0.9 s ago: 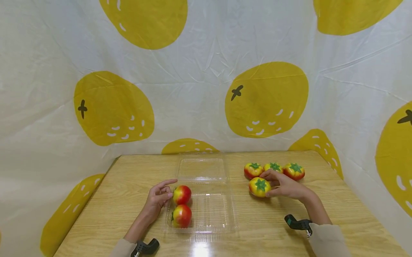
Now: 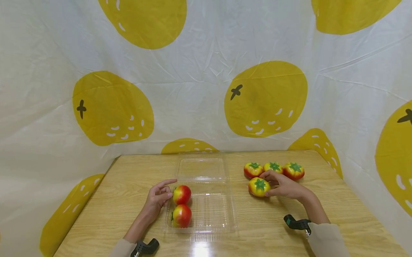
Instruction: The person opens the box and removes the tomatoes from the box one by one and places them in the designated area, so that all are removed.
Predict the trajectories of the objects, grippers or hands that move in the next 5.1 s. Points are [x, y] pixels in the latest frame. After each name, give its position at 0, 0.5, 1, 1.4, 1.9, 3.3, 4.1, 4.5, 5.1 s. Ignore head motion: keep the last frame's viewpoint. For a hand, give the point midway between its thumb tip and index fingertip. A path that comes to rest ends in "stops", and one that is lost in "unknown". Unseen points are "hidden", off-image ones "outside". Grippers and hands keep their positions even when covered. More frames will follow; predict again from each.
right hand: [267, 187] [267, 187] [267, 186] [267, 186] [267, 186] [267, 186] [269, 183] [271, 180] [271, 176]

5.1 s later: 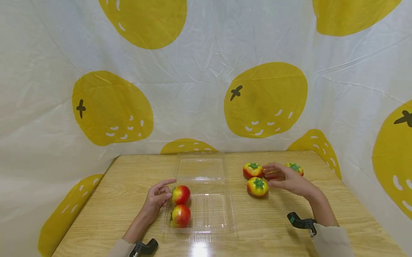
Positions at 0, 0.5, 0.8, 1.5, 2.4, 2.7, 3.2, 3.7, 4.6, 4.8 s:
right hand: [271, 176] [269, 174] [267, 173] [261, 172] [242, 177] [232, 178] [214, 179] [198, 183] [182, 194] [182, 195]

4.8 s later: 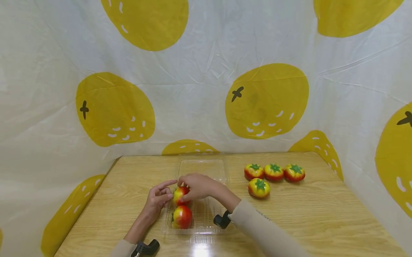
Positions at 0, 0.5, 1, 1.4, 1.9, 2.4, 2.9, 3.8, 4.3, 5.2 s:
yellow-red tomato with green top: [182, 196] [181, 196] [182, 195] [183, 195] [184, 194] [187, 188] [190, 186] [199, 182] [204, 182] [214, 181]
right hand: [183, 195] [182, 196] [183, 196] [184, 195] [186, 193] [190, 188] [193, 186] [202, 183] [207, 183] [217, 185]

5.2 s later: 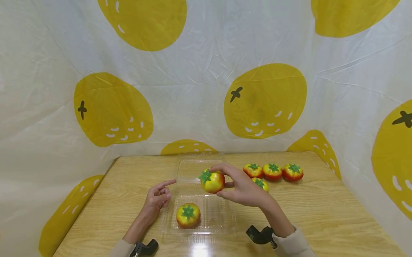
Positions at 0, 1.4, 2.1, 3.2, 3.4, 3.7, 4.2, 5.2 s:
yellow-red tomato with green top: [213, 181] [223, 177] [229, 176] [241, 172] [242, 172] [244, 172] [249, 171] [269, 164]
right hand: [216, 185] [225, 180] [231, 180] [244, 174] [245, 174] [247, 174] [252, 173] [274, 165]

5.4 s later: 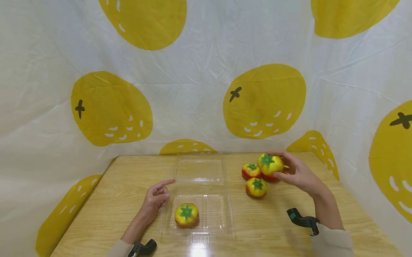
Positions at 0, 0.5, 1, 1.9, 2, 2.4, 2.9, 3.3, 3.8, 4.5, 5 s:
yellow-red tomato with green top: [270, 164] [277, 164] [282, 167] [283, 172] [283, 173] [282, 180] [281, 181] [280, 182] [279, 184] stops
right hand: [276, 165] [283, 165] [286, 167] [288, 171] [288, 173] [288, 178] [287, 181] [286, 182] [286, 183] stops

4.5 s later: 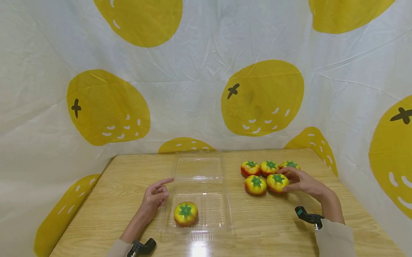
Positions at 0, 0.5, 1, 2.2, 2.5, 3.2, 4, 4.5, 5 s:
right hand: [285, 182] [285, 183] [285, 183] [285, 183] [285, 183] [285, 183] [287, 183] [290, 179] [291, 173]

